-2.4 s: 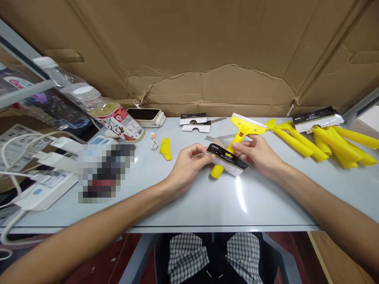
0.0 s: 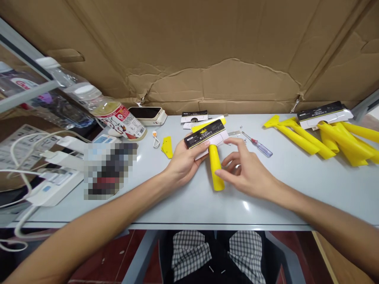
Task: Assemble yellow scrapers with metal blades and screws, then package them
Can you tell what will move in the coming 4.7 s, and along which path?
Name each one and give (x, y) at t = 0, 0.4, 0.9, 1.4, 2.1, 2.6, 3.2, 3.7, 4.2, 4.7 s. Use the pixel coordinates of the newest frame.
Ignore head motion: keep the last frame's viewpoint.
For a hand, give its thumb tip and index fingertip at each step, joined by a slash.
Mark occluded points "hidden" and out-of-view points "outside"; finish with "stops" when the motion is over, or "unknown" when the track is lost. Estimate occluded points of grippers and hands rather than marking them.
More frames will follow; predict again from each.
assembled yellow scraper: (214, 156) (216, 159) (218, 166) (224, 174) (226, 173) (225, 172) (225, 172) (225, 172) (225, 172) (219, 164)
black and white packaging card: (206, 136) (208, 137) (209, 141) (219, 149) (224, 146) (221, 148) (221, 148) (221, 148) (221, 148) (209, 154)
left hand: (214, 143)/(206, 127) (214, 143)/(207, 128) (209, 139)/(204, 134) (218, 148)/(218, 143) (217, 154)/(219, 147) (200, 188)/(201, 167) (202, 187)/(202, 167) stops
right hand: (217, 172)/(221, 144) (216, 180)/(209, 170) (223, 189)/(215, 181) (222, 191)/(221, 184) (226, 169)/(224, 163) (239, 192)/(238, 167) (238, 189)/(237, 166) (240, 169)/(235, 154) (233, 162)/(235, 155) (221, 167)/(223, 160)

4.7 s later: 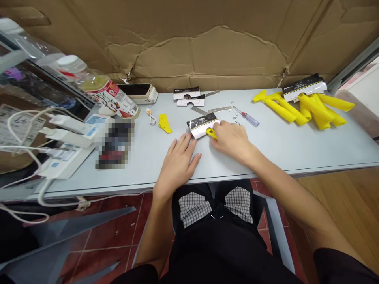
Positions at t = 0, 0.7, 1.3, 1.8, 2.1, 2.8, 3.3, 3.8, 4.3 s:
assembled yellow scraper: (213, 134) (245, 151) (252, 156) (253, 160) (266, 160) (348, 68) (310, 93) (313, 93) (321, 100)
black and white packaging card: (204, 125) (233, 148) (239, 152) (244, 153) (256, 154) (341, 50) (301, 88) (308, 83) (312, 82)
left hand: (200, 155)/(200, 139) (200, 155)/(198, 140) (201, 156)/(201, 141) (237, 177)/(244, 168) (235, 177)/(244, 165) (233, 174)/(244, 163) (233, 175)/(243, 164) (233, 175)/(241, 167) (233, 176)/(241, 168)
right hand: (215, 136)/(217, 132) (248, 154)/(237, 145) (251, 158)/(239, 153) (257, 163)/(246, 158) (270, 163)/(257, 159) (340, 71)/(337, 63) (307, 94)/(312, 91) (305, 96)/(308, 94) (273, 111)/(276, 106)

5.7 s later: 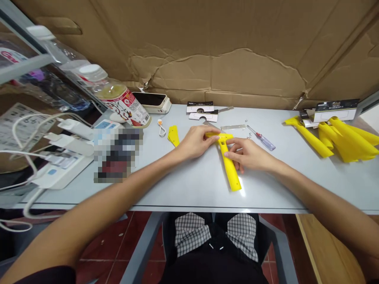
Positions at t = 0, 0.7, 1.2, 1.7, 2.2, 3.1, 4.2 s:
yellow clamp plate: (174, 135) (174, 135) (174, 135) (174, 135) (174, 135) (174, 136) (199, 136)
yellow clamp plate: hidden hidden hidden hidden hidden (174, 140) (197, 140)
left hand: (218, 137)/(222, 135) (202, 123)/(211, 124) (173, 108)/(184, 105) (170, 101)/(185, 104) (162, 101)/(176, 103) (173, 141)/(179, 128) (196, 131)/(201, 129)
right hand: (224, 154)/(223, 147) (251, 122)/(242, 129) (255, 126)/(247, 128) (291, 98)/(268, 110) (294, 99)/(272, 109) (284, 102)/(269, 114) (239, 128)/(236, 127)

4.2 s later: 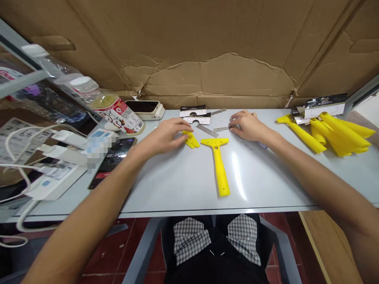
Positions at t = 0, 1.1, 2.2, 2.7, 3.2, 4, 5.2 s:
yellow scraper handle: (220, 166) (226, 166) (218, 174) (219, 176) (219, 177) (218, 177) (212, 183)
metal scraper blade: (224, 129) (232, 126) (222, 130) (218, 136) (218, 138) (221, 135) (212, 143)
left hand: (189, 135)/(194, 132) (208, 144)/(207, 141) (210, 141)/(215, 142) (212, 143)/(218, 142) (212, 144)/(218, 141) (213, 143)/(216, 143) (212, 146)/(212, 148)
right hand: (232, 129)/(230, 129) (242, 126)/(238, 129) (232, 138)/(232, 134) (231, 141)/(230, 138) (231, 142)/(229, 140) (233, 136)/(234, 136) (225, 150)/(222, 150)

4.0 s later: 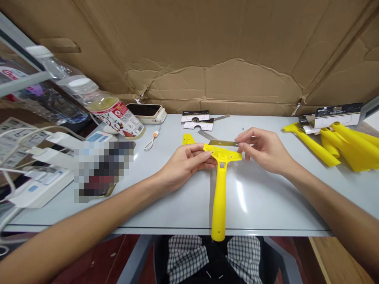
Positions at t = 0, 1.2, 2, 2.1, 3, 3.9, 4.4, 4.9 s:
yellow scraper handle: (220, 191) (212, 198) (208, 199) (211, 198) (227, 189) (233, 178) (232, 179) (230, 184)
metal scraper blade: (224, 144) (214, 152) (215, 154) (215, 154) (222, 148) (229, 141) (228, 141) (226, 145)
yellow clamp plate: (188, 140) (188, 140) (188, 140) (188, 140) (188, 140) (194, 148) (192, 132) (197, 143)
left hand: (214, 153)/(218, 152) (214, 156)/(214, 157) (214, 149)/(211, 155) (214, 150)/(212, 155) (206, 148)/(207, 150) (191, 147)/(196, 146) (186, 126)/(188, 131) (199, 145)/(198, 144)
right hand: (238, 145)/(238, 145) (228, 160)/(225, 160) (226, 158)/(226, 154) (227, 157)/(228, 153) (237, 150)/(237, 141) (243, 144)/(244, 136) (242, 144)/(243, 137) (237, 148)/(239, 142)

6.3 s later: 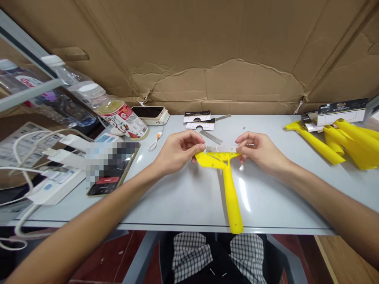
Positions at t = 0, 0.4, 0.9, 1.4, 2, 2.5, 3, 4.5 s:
yellow scraper handle: (230, 191) (230, 191) (229, 191) (228, 193) (222, 192) (218, 194) (220, 197) (224, 190)
metal scraper blade: (222, 149) (232, 149) (230, 152) (230, 154) hidden hidden (225, 157) (228, 150)
yellow clamp plate: (210, 160) (218, 152) (223, 149) (223, 151) (221, 152) (221, 155) (219, 153) (220, 148)
left hand: (210, 146)/(203, 146) (209, 145)/(199, 142) (212, 150)/(204, 147) (212, 153)/(214, 151) (211, 156)/(215, 150) (210, 152)/(212, 153) (209, 153)/(211, 151) (208, 149)/(212, 147)
right hand: (236, 149)/(237, 144) (236, 149)/(238, 144) (234, 149)/(236, 144) (233, 150)/(234, 144) (231, 149)/(232, 144) (229, 152)/(230, 145) (229, 153)/(231, 145) (231, 146)/(231, 147)

